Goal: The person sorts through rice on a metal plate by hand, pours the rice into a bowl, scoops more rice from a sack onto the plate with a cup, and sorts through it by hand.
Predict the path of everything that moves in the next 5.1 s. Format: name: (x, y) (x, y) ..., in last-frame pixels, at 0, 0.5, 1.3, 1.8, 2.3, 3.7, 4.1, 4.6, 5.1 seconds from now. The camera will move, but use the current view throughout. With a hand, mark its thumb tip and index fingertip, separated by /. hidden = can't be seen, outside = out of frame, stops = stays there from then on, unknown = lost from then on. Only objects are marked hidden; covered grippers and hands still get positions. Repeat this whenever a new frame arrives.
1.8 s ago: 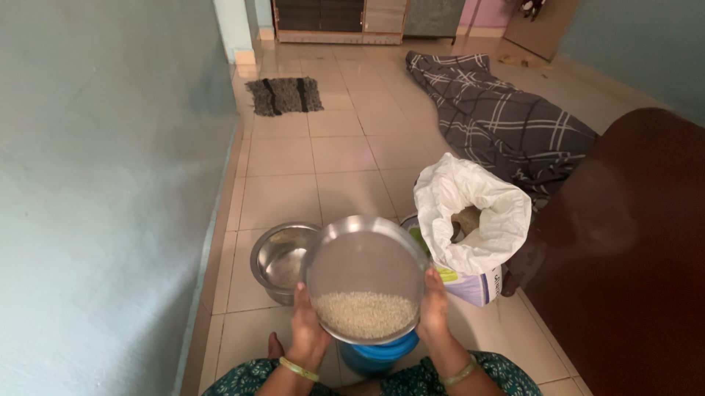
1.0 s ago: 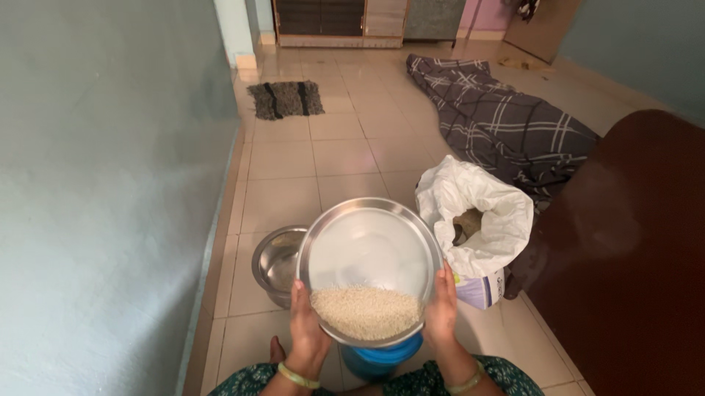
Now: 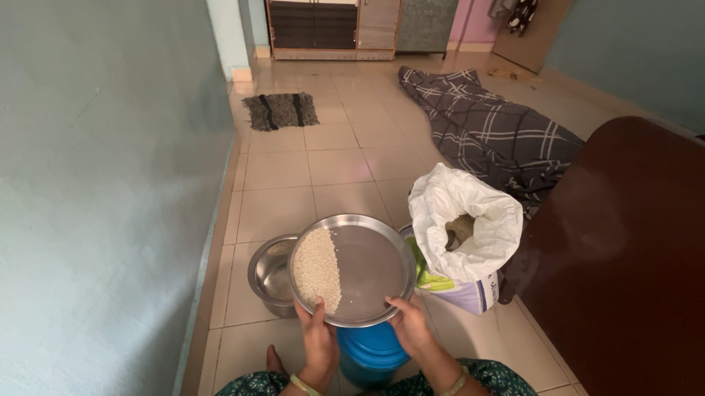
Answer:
round steel plate: (352, 271) (370, 297) (366, 287) (367, 286) (368, 288) (369, 277) (371, 280) (371, 278) (371, 314)
left hand: (320, 300)/(304, 286) (309, 290)/(323, 285) (298, 287)/(323, 277) (302, 287)/(331, 279) (300, 285)/(327, 278) (300, 279)/(325, 271) (303, 284)/(328, 277) (301, 285)/(320, 274) (306, 281)/(327, 283)
right hand: (391, 297)/(390, 286) (431, 274)/(426, 270) (433, 273)/(427, 267) (433, 275)/(432, 268) (432, 278)/(430, 271) (437, 274)/(440, 266) (443, 276)/(436, 266) (439, 279)/(437, 270) (424, 274)/(419, 269)

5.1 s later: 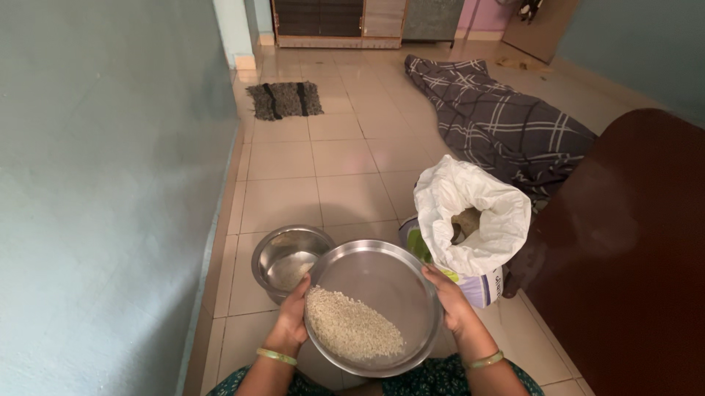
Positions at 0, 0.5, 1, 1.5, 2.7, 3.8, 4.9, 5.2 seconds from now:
round steel plate: (372, 308) (370, 277) (370, 277) (372, 275) (369, 284) (371, 273) (379, 288) (378, 272)
left hand: (307, 274)/(328, 276) (313, 285)/(317, 273) (302, 274)/(331, 268) (305, 277)/(333, 268) (305, 281)/(330, 275) (304, 280)/(331, 270) (321, 282)/(324, 271) (313, 278)/(329, 264)
right hand: (426, 269)/(421, 263) (432, 268)/(422, 262) (439, 264)/(433, 256) (439, 267)/(431, 258) (433, 271)/(428, 264) (440, 267)/(437, 257) (440, 266)/(427, 264) (448, 264)/(435, 251)

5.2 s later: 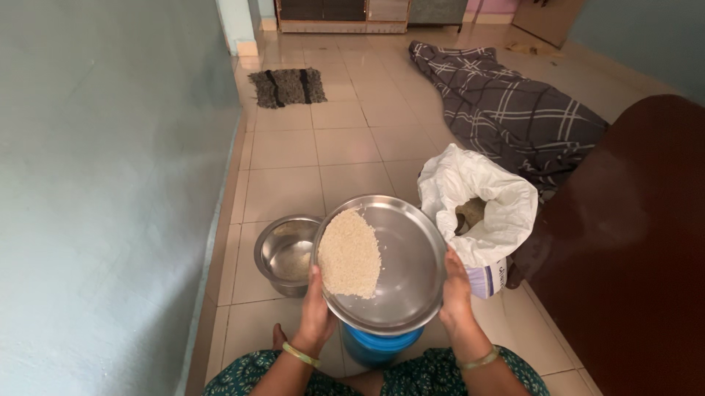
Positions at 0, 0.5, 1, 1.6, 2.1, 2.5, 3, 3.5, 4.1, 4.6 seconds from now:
round steel plate: (380, 265) (374, 266) (374, 272) (374, 275) (373, 275) (376, 293) (377, 281) (373, 281) (371, 277) (369, 273)
right hand: (451, 257)/(438, 244) (442, 261)/(435, 250) (442, 267)/(439, 256) (438, 266)/(436, 258) (437, 269)/(435, 260) (434, 259)/(428, 255) (439, 260)/(422, 261) (437, 264)/(433, 258) (436, 264)/(435, 256) (436, 262)/(437, 255)

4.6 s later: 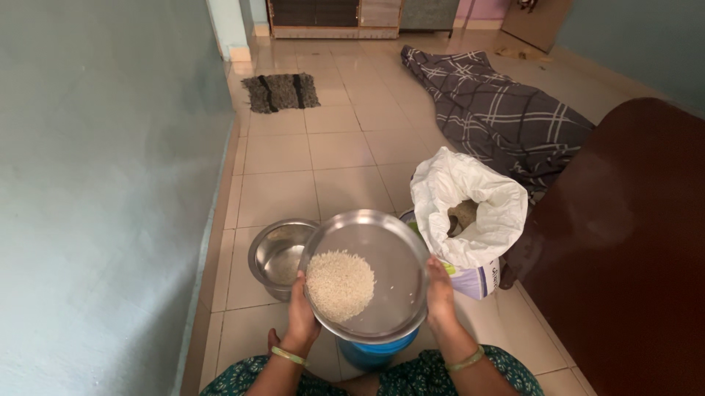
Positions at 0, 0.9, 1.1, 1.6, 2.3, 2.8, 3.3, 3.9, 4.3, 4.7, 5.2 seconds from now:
left hand: (301, 273)/(328, 266) (304, 275)/(327, 270) (305, 274)/(329, 270) (335, 295)/(318, 277) (326, 288)/(311, 272) (313, 275)/(322, 264) (308, 275)/(318, 264) (308, 274)/(321, 264) (306, 275)/(318, 263) (306, 274)/(319, 276) (295, 262)/(305, 262)
right hand: (431, 263)/(432, 257) (431, 265)/(431, 258) (432, 264)/(433, 258) (428, 270)/(418, 260) (435, 267)/(424, 260) (438, 263)/(432, 257) (437, 263)/(434, 254) (435, 265)/(434, 259) (437, 265)/(435, 256) (431, 270)/(432, 269) (416, 264)/(407, 258)

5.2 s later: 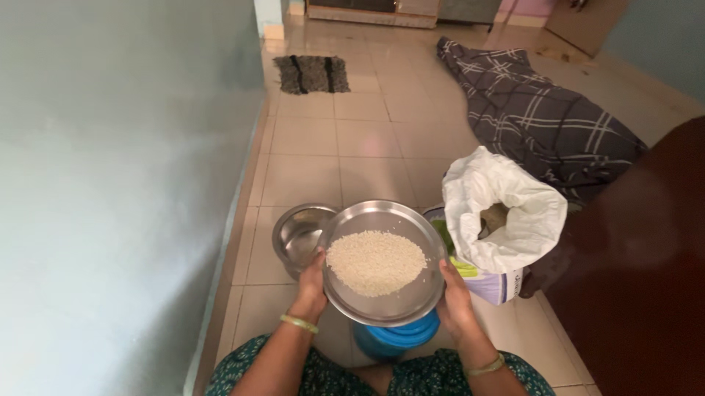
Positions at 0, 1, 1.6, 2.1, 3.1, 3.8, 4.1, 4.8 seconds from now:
round steel plate: (382, 263) (303, 204) (304, 198) (307, 196) (317, 201) (316, 210) (315, 203) (387, 279)
left hand: (321, 249)/(330, 250) (257, 220)/(267, 211) (259, 223)/(270, 213) (265, 216)/(271, 217) (265, 214)/(262, 209) (268, 214)/(274, 210) (283, 234)/(285, 228) (341, 284)/(336, 265)
right hand: (444, 264)/(435, 256) (351, 184)/(338, 189) (356, 175)/(343, 184) (362, 175)/(343, 180) (371, 179)/(353, 179) (372, 189)/(358, 187) (359, 184)/(362, 173) (454, 284)/(459, 266)

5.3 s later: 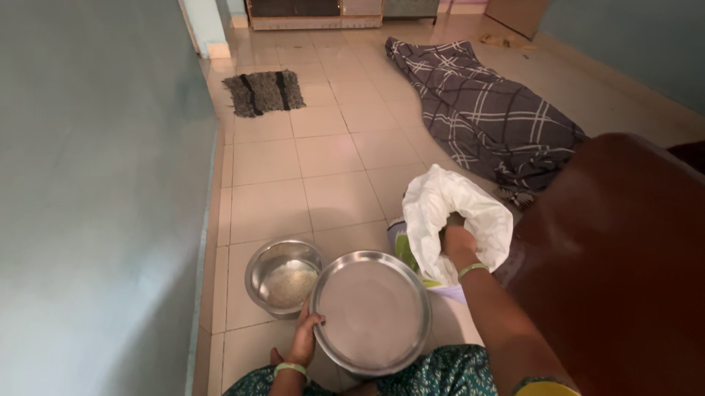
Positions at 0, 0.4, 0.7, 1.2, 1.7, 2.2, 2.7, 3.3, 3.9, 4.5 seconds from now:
round steel plate: (370, 312) (371, 312) (372, 313) (373, 316) (374, 324) (375, 326) stops
small steel cup: hidden (457, 225) (448, 239) (451, 248) (460, 250) (389, 275) (369, 281) (455, 244) (444, 256) (444, 256)
right hand: (444, 236)/(447, 229) (439, 222)/(450, 208) (420, 234)/(430, 210) (448, 226)/(443, 227) (474, 249)/(470, 254) (401, 269)/(396, 264) (392, 284)/(380, 264) (464, 247)/(477, 243) (434, 287)/(427, 279) (399, 332)/(384, 329)

